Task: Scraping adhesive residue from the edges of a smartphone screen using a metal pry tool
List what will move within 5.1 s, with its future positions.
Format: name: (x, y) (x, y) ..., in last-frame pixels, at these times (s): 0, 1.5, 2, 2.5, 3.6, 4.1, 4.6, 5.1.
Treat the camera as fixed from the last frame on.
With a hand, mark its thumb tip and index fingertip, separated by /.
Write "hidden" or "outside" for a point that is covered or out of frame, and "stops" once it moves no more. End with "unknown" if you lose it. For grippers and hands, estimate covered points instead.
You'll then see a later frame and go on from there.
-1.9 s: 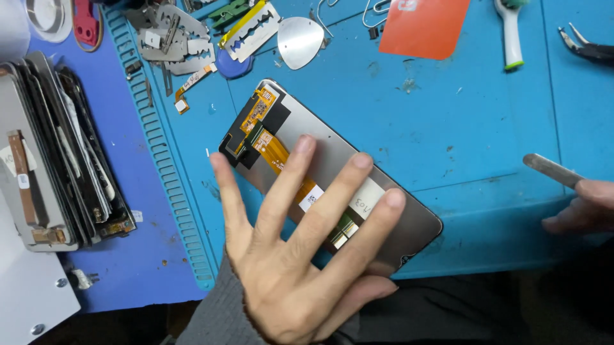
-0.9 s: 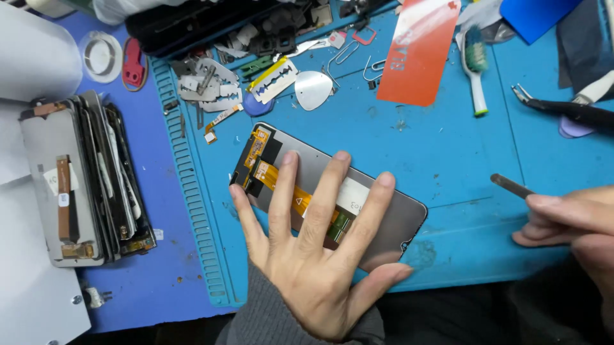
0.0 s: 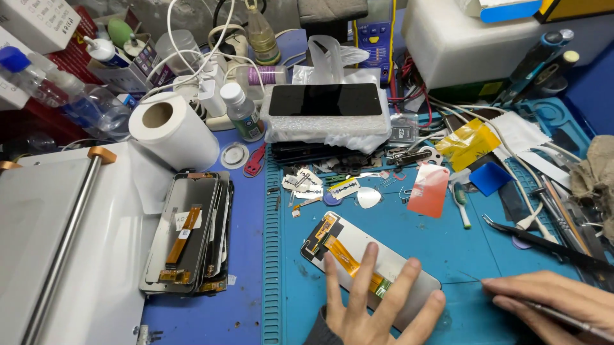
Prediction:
metal pry tool: (549, 311) (503, 321) (504, 325) (475, 303) (496, 278) (490, 277) (492, 275) (501, 275)
left hand: (437, 306)/(444, 292) (445, 299)/(445, 294) (450, 302)/(448, 293) (431, 293)/(434, 288) (428, 294)/(430, 292) (424, 293)/(430, 296) (393, 342)/(396, 281) (392, 310)/(362, 252)
right hand: (497, 304)/(478, 286) (541, 329)/(510, 319) (541, 337)/(505, 322) (483, 301)/(466, 288) (450, 276)/(444, 270) (446, 278)/(436, 270) (481, 276)/(466, 266) (502, 279)/(486, 265)

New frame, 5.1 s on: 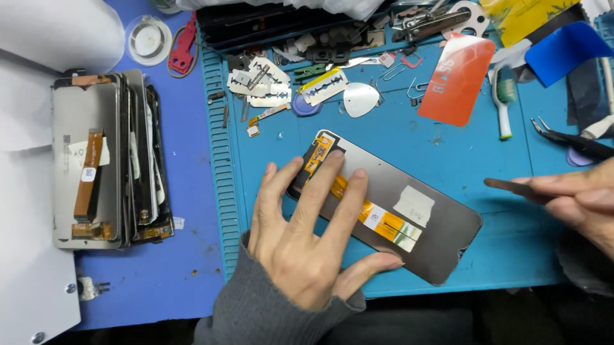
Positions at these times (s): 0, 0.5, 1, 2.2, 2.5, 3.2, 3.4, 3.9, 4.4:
smartphone screen with orange flex cable: (383, 205) (397, 199) (395, 196) (387, 199) (393, 196) (402, 187) (403, 190) (402, 195) (397, 197)
metal pry tool: (537, 196) (557, 183) (496, 200) (504, 154) (504, 134) (540, 101) (528, 101) (517, 109) (501, 119)
left hand: (402, 261)/(360, 178) (434, 213)/(435, 202) (439, 204)/(428, 196) (428, 202)/(428, 205) (443, 204)/(433, 188) (443, 196)/(429, 168) (442, 195)/(428, 170) (429, 210)/(434, 172) (436, 203)/(439, 214)
right hand: (537, 202)/(517, 183) (495, 182)/(484, 175) (516, 198)/(499, 184) (441, 161)/(468, 165) (420, 146)/(437, 159) (429, 131)/(451, 135) (419, 126)/(443, 130) (407, 128)/(425, 134) (414, 125)/(443, 141)

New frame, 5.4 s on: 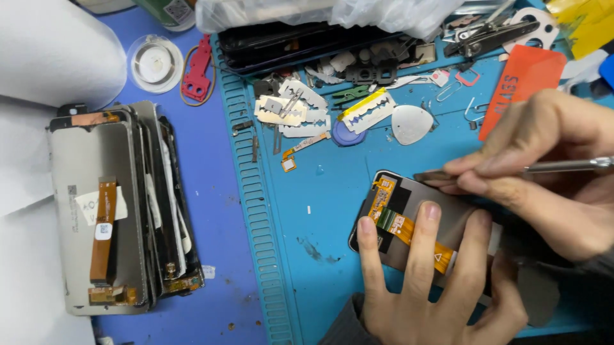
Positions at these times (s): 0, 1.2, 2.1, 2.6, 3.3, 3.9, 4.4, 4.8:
smartphone screen with orange flex cable: (451, 248) (459, 262) (438, 235) (447, 242) (453, 242) (460, 247) (454, 238) (452, 238)
metal pry tool: (547, 168) (539, 168) (555, 153) (544, 145) (571, 151) (583, 162) (593, 167) outside
left hand: (502, 266)/(503, 263) (512, 279)/(510, 277) (488, 229)/(479, 212) (510, 261)/(493, 223) (506, 256)/(490, 221) (516, 266)/(510, 233) (493, 254)/(494, 219) (490, 248)/(492, 222)
right hand: (468, 178)/(502, 177) (449, 170)/(477, 180) (438, 164)/(461, 172) (433, 161)/(455, 174) (442, 163)/(468, 178) (454, 171)/(478, 184) (461, 173)/(483, 190) (483, 184)/(509, 200)

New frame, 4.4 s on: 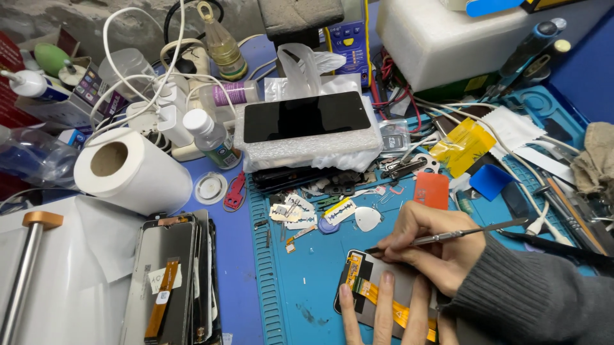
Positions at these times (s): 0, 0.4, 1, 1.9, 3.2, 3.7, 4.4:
metal pry tool: (447, 236) (458, 239) (462, 240) (466, 247) (507, 257) (526, 263) (512, 263)
right hand: (387, 247)/(401, 256) (397, 251)/(413, 259) (402, 251)/(420, 260) (404, 260)/(424, 266) (448, 271)/(461, 277) (465, 274)/(481, 283) (447, 276)/(462, 282)

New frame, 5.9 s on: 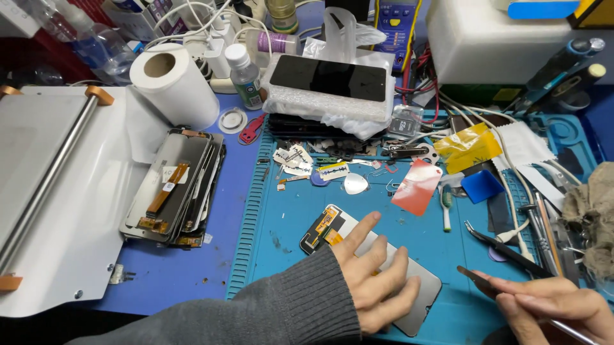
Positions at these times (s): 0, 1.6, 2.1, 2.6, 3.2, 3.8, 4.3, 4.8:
smartphone screen with orange flex cable: (370, 269) (385, 343) (385, 341) (390, 331) (384, 329) (384, 331) (387, 322) hidden
metal pry tool: (537, 314) hidden hidden outside (449, 343) (439, 333) (440, 337) (417, 299)
left hand: (395, 279)/(413, 278) outside/(418, 339) outside/(415, 332) (409, 328)/(417, 321) (403, 334)/(413, 318) (406, 331)/(413, 321) (409, 322)/(414, 313) unknown

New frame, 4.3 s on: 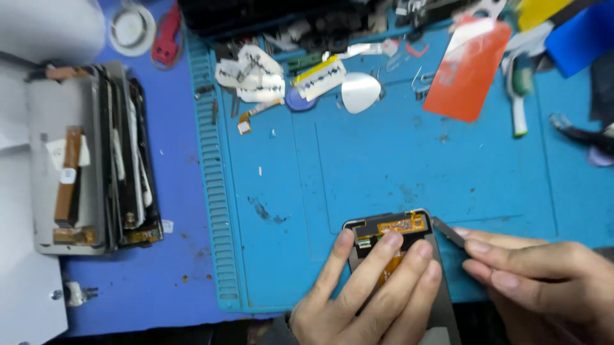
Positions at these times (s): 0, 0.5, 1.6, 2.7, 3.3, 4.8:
smartphone screen with orange flex cable: (398, 286) hidden (384, 243) (385, 251) (385, 255) (384, 259)
metal pry tool: (460, 242) (430, 203) (441, 213) (449, 220) (446, 217) (437, 214)
right hand: (494, 281)/(462, 254) (445, 225)/(422, 206) (475, 247)/(450, 222) (471, 260)/(457, 246) (472, 269)/(453, 247) (460, 256)/(437, 244)

